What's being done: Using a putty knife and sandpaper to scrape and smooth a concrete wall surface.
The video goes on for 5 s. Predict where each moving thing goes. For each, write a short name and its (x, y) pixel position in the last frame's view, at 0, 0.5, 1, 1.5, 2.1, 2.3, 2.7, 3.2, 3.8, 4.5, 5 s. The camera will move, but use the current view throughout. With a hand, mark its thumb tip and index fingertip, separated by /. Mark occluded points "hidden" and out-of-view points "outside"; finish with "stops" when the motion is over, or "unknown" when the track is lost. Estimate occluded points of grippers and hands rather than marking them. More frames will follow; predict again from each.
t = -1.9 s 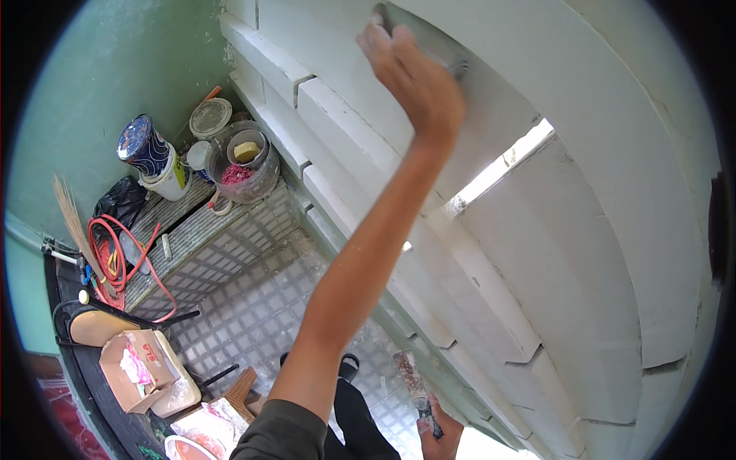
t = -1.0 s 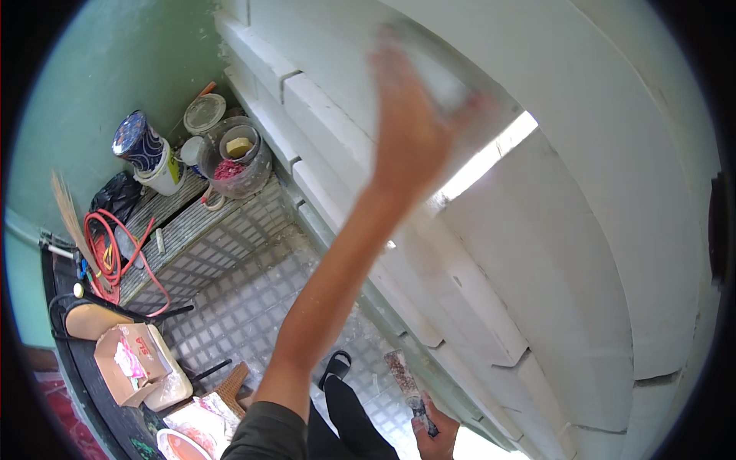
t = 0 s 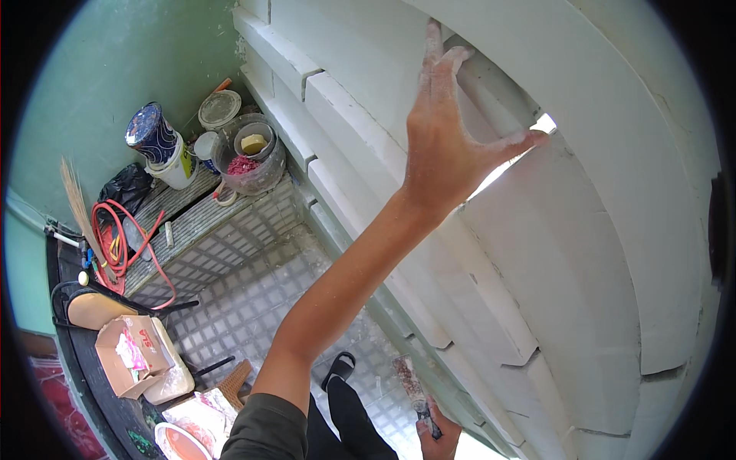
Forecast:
putty knife with black handle: (416, 398) (412, 401) (416, 399) (416, 398) (404, 399) (404, 401) (403, 405) (401, 404) (400, 404) (388, 409) (407, 450)
white-grey sandpaper roll: (495, 92) (466, 66) (495, 94) (484, 81) (476, 85) (482, 89) (511, 113) (489, 98) (469, 75) (489, 90) (254, 380)
left hand: (535, 141)/(470, 52) (511, 111)/(438, 39) (522, 133)/(444, 48) (511, 129)/(448, 48) (505, 117)/(441, 57) (517, 135)/(459, 59) (517, 131)/(467, 68) (486, 105)/(435, 58) (504, 126)/(452, 52) (501, 158)/(467, 67) (234, 379)/(257, 362)
right hand: (419, 420)/(426, 404) (416, 424)/(423, 407) (420, 422)/(429, 402) (421, 420)/(431, 399) (409, 421)/(417, 401) (408, 423)/(417, 403) (403, 427)/(410, 410) (402, 427)/(412, 408) (400, 426)/(408, 411) (385, 432)/(402, 410) (401, 456)/(404, 448)

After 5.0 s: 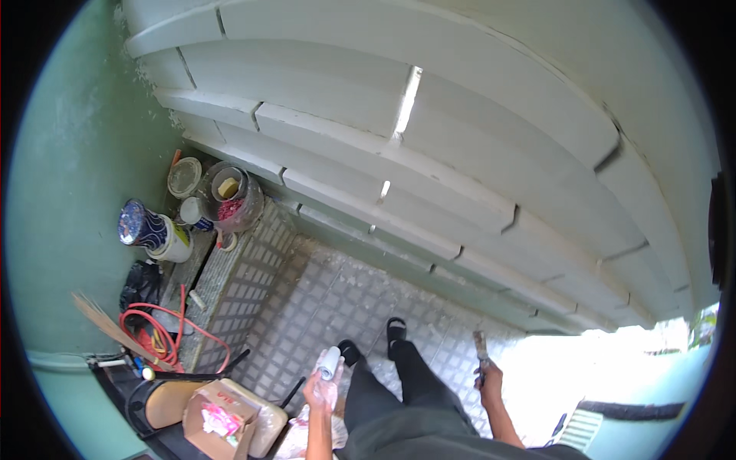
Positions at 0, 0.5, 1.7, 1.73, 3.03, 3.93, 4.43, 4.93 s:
putty knife with black handle: (482, 356) (468, 362) (557, 262) (554, 256) (518, 139) (478, 116) (485, 123) (489, 132)
white-grey sandpaper roll: (329, 363) (333, 348) (494, 297) (495, 293) (495, 142) (465, 125) (471, 132) (472, 139)
left hand: (313, 370)/(323, 349) (337, 347)/(337, 330) (496, 306)/(496, 281) (500, 297)/(498, 271) (480, 151)/(483, 94) (453, 135)/(449, 79) (459, 142)/(455, 84) (455, 144)/(455, 87)
right hand: (480, 364)/(479, 357) (471, 370)/(467, 369) (567, 289)/(564, 271) (568, 279)/(564, 259) (535, 158)/(524, 125) (496, 137)/(482, 104) (503, 144)/(490, 113) (505, 153)/(493, 121)

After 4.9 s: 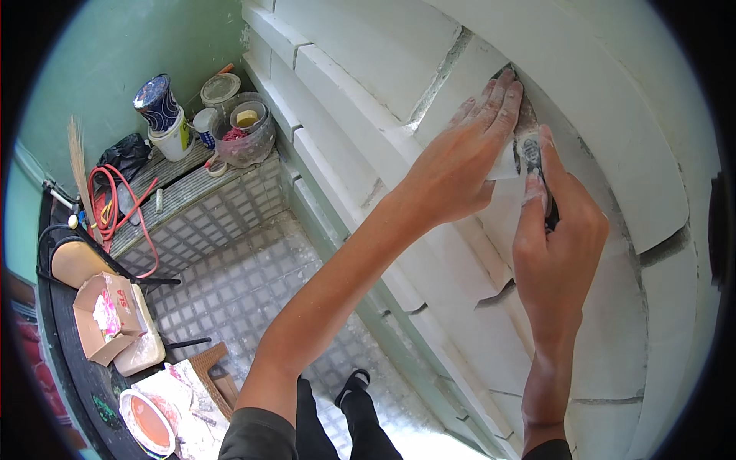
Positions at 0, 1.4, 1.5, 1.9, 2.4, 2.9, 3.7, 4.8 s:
putty knife with black handle: (529, 145) (506, 128) (523, 150) (508, 122) (495, 100) (536, 195) (557, 197) (542, 146)
white-grey sandpaper roll: (504, 163) (480, 146) (494, 168) (484, 140) (477, 123) (507, 222) (529, 223) hidden
left hand: (481, 163)/(509, 89) (465, 147)/(493, 68) (473, 167)/(510, 89) (463, 147)/(496, 75) (463, 134)/(483, 60) (485, 222)/(525, 137) (507, 219)/(544, 134) (497, 182)/(534, 104)
right hand: (539, 183)/(539, 134) (514, 175)/(518, 121) (528, 194)/(534, 142) (515, 165)/(518, 117) (512, 139)/(510, 94) (544, 244)/(552, 192) (568, 243)/(572, 192) (555, 188)/(553, 140)

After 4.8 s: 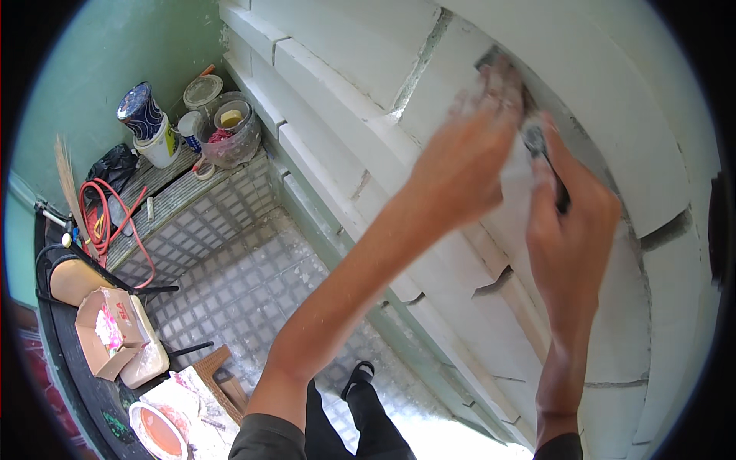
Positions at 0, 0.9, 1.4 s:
putty knife with black handle: (530, 129) (558, 206) (575, 215)
white-grey sandpaper roll: hidden (513, 219) (546, 222)
left hand: (485, 167)/(519, 85) (489, 216)/(530, 129) (518, 215)/(566, 141)
right hand: (546, 172)/(541, 122) (561, 258)/(573, 201) (577, 270)/(592, 211)

